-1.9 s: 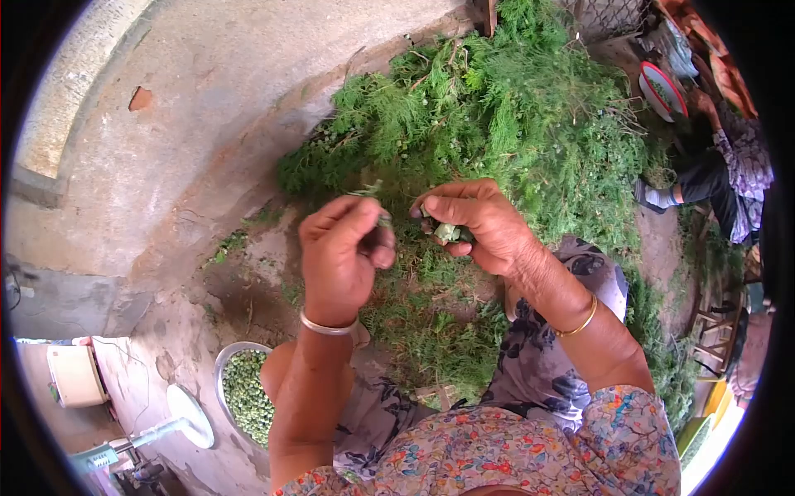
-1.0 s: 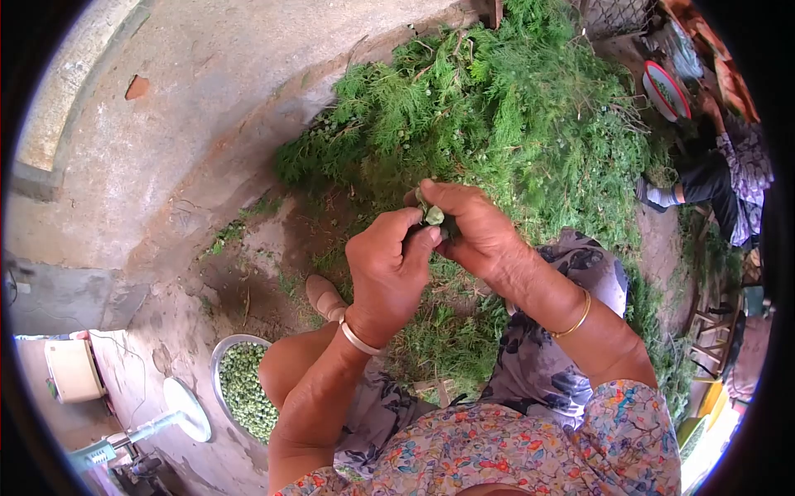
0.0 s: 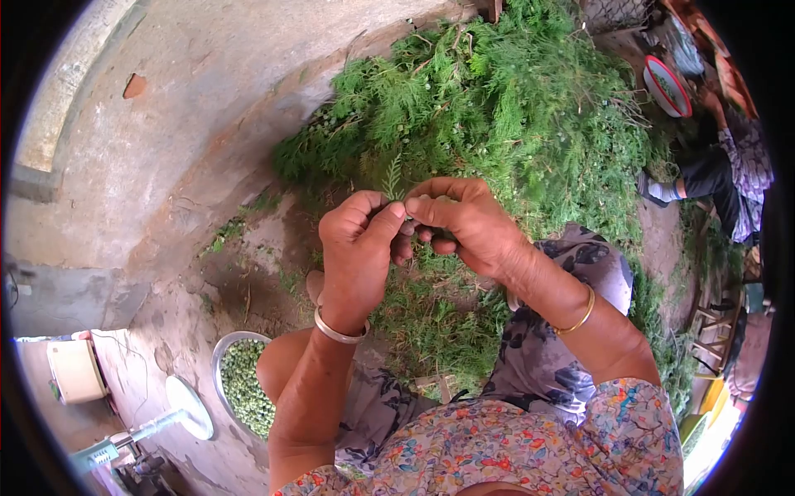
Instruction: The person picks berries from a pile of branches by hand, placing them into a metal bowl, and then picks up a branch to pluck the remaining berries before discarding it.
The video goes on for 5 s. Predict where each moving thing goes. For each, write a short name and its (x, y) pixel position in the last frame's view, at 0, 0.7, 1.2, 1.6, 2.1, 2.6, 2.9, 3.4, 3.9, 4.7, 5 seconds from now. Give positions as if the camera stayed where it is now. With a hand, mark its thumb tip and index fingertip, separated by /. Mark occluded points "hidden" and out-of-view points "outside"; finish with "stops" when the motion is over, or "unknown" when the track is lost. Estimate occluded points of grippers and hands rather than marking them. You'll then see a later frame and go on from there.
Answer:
handful of green berries: (422, 226) (427, 216) (452, 196) (422, 227) (411, 217) (460, 173) (453, 184) (452, 191) (416, 211) (420, 206) (446, 189)
left hand: (397, 207)/(402, 214) (390, 187)/(418, 198) (375, 186)/(404, 201) (390, 197)/(421, 199) (387, 190)/(406, 189) (400, 186)/(415, 197) (435, 202)/(430, 186) (432, 203)/(431, 193) (395, 191)/(397, 193) (374, 183)/(399, 200) (405, 191)/(411, 197)
right hand: (414, 202)/(409, 209) (401, 220)/(406, 213) (463, 137)/(423, 178) (416, 178)/(414, 209) (413, 162)/(411, 191) (481, 129)/(435, 143) (464, 145)/(426, 155) (454, 153)/(426, 165) (419, 184)/(416, 194) (469, 120)/(431, 154) (485, 121)/(447, 144)

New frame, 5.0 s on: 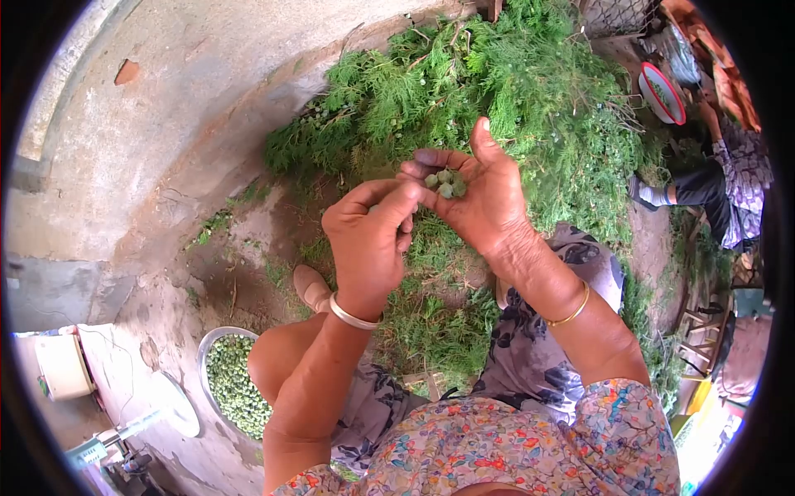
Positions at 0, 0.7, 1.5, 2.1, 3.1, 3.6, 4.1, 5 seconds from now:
handful of green berries: (445, 184) (416, 195) (391, 222) (457, 157) (352, 310) (256, 458) hidden hidden
left hand: (403, 185)/(409, 191) (412, 188)/(409, 187) (387, 185)/(388, 190) (439, 226)/(433, 244) (323, 280)/(341, 281) (239, 452)/(243, 447) (246, 464)/(266, 453) (269, 257)/(280, 252)
right hand: (487, 117)/(446, 138) (425, 165)/(402, 160) (412, 192)/(395, 171) (465, 132)/(444, 135) (292, 424)/(281, 274) (363, 400)/(365, 354) (413, 355)/(418, 337) (476, 273)/(481, 264)

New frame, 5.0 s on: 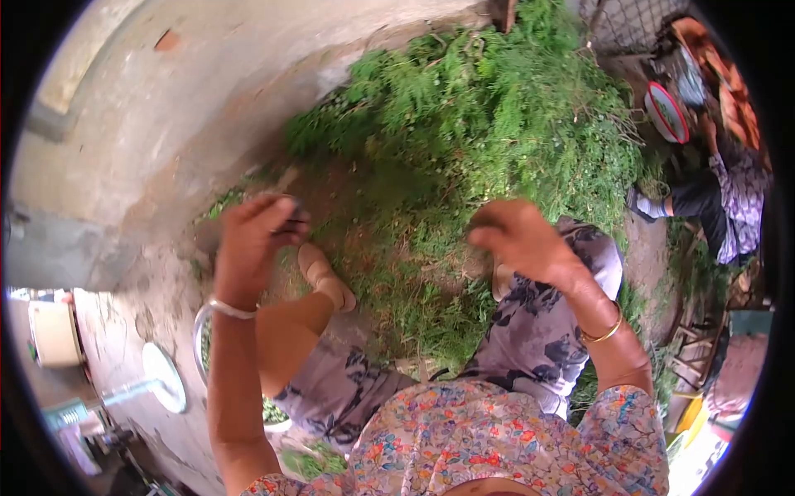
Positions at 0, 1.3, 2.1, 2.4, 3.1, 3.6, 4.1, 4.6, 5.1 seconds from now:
cypress branch with berries: hidden (457, 173) (427, 112) (415, 115) (397, 122) (418, 118) (416, 116) (390, 125) (380, 126)
left hand: (287, 201)/(296, 202) (458, 200)/(447, 193) (403, 145)/(401, 136) (351, 130)/(347, 121) (371, 131)/(369, 125) (335, 130)/(348, 122) (333, 128)/(346, 128) (376, 136)/(371, 140) (330, 122)/(340, 133)
right hand: (476, 234)/(481, 229) (485, 238)/(486, 224) (415, 165)/(416, 155) (412, 160)/(416, 153) (401, 181)/(407, 175) (402, 157)/(410, 155) (409, 143)/(417, 164) (402, 153)/(411, 172) (398, 147)/(403, 166)

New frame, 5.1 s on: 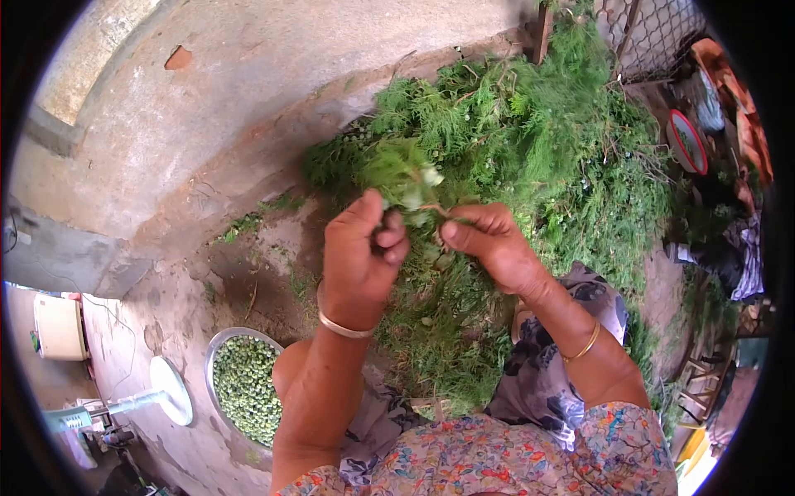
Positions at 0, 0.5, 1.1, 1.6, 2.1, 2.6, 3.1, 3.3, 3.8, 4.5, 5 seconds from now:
cypress branch with berries: (422, 201) (452, 192) (444, 195) (429, 205) (428, 206) (449, 209) (443, 220) (441, 224) (437, 220) (458, 208) (434, 228)
handful of green berries: hidden hidden hidden hidden hidden (403, 243) hidden hidden hidden (388, 236) hidden
left hand: (369, 192)/(380, 205) (373, 211)/(387, 200) (358, 210)/(332, 193) (422, 218)/(413, 214) (396, 202)/(393, 204) (391, 201)/(406, 216) (436, 236)/(444, 234) (436, 240)/(442, 221) (428, 231)/(426, 221) (384, 202)/(399, 205) (427, 230)/(431, 218)
right hand: (441, 226)/(445, 243) (460, 226)/(473, 241) (452, 236)/(467, 246) (448, 240)/(459, 249) (450, 244)/(463, 254) (467, 250)/(481, 262) (465, 254)/(481, 265) (465, 259)/(480, 270) (464, 260)/(479, 266) (477, 249)/(498, 258) (463, 268)/(486, 273)

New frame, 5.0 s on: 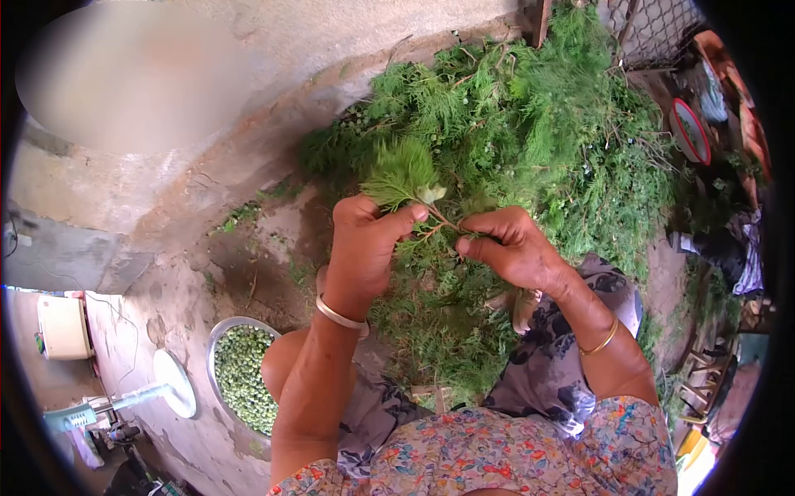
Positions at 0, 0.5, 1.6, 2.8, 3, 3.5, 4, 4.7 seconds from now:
cypress branch with berries: (429, 208) (430, 205) (439, 197) (437, 221) (435, 218) (472, 180) (449, 196) (466, 184)
handful of green berries: hidden hidden hidden hidden (392, 222) (386, 234) (403, 250) (425, 272)
left hand: (421, 210)/(425, 198) (377, 182)/(376, 184) (396, 207)/(394, 197) (416, 206)/(409, 200) (399, 191)/(400, 194) (381, 197)/(396, 203) (446, 244)/(439, 234) (448, 236)/(448, 233)
right hand: (459, 250)/(484, 255) (453, 238)/(481, 248) (458, 234)/(468, 242) (469, 253)/(461, 232) (458, 241)/(453, 232) (473, 207)/(469, 211) (455, 238)/(457, 235) (466, 217)/(461, 213)

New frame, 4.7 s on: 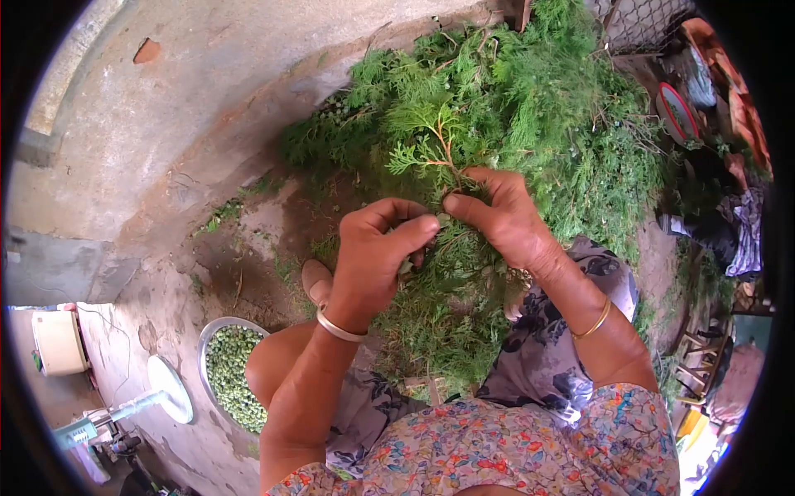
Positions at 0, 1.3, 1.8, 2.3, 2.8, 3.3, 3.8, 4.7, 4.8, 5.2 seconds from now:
cypress branch with berries: (447, 167) (448, 291) (435, 357) (410, 415) (440, 433) (444, 452) (462, 429) (446, 424) stops
handful of green berries: (407, 260) (197, 412) hidden hidden hidden hidden hidden hidden hidden hidden
left hand: (429, 222)/(430, 218) (178, 400)/(182, 383) (207, 433)/(219, 428) (211, 442)/(218, 430) (381, 493)/(361, 482) (458, 474)/(440, 455) (456, 448)/(456, 432) (429, 457)/(430, 426) stops
right hand: (448, 202)/(443, 198) (476, 286)/(472, 270) (467, 366)/(465, 344) (443, 436)/(439, 403) (487, 433)/(475, 402) (500, 435)/(474, 424) (527, 441)/(511, 430) (520, 428)/(486, 425) (521, 426)/(484, 432) (507, 428)/(498, 428)

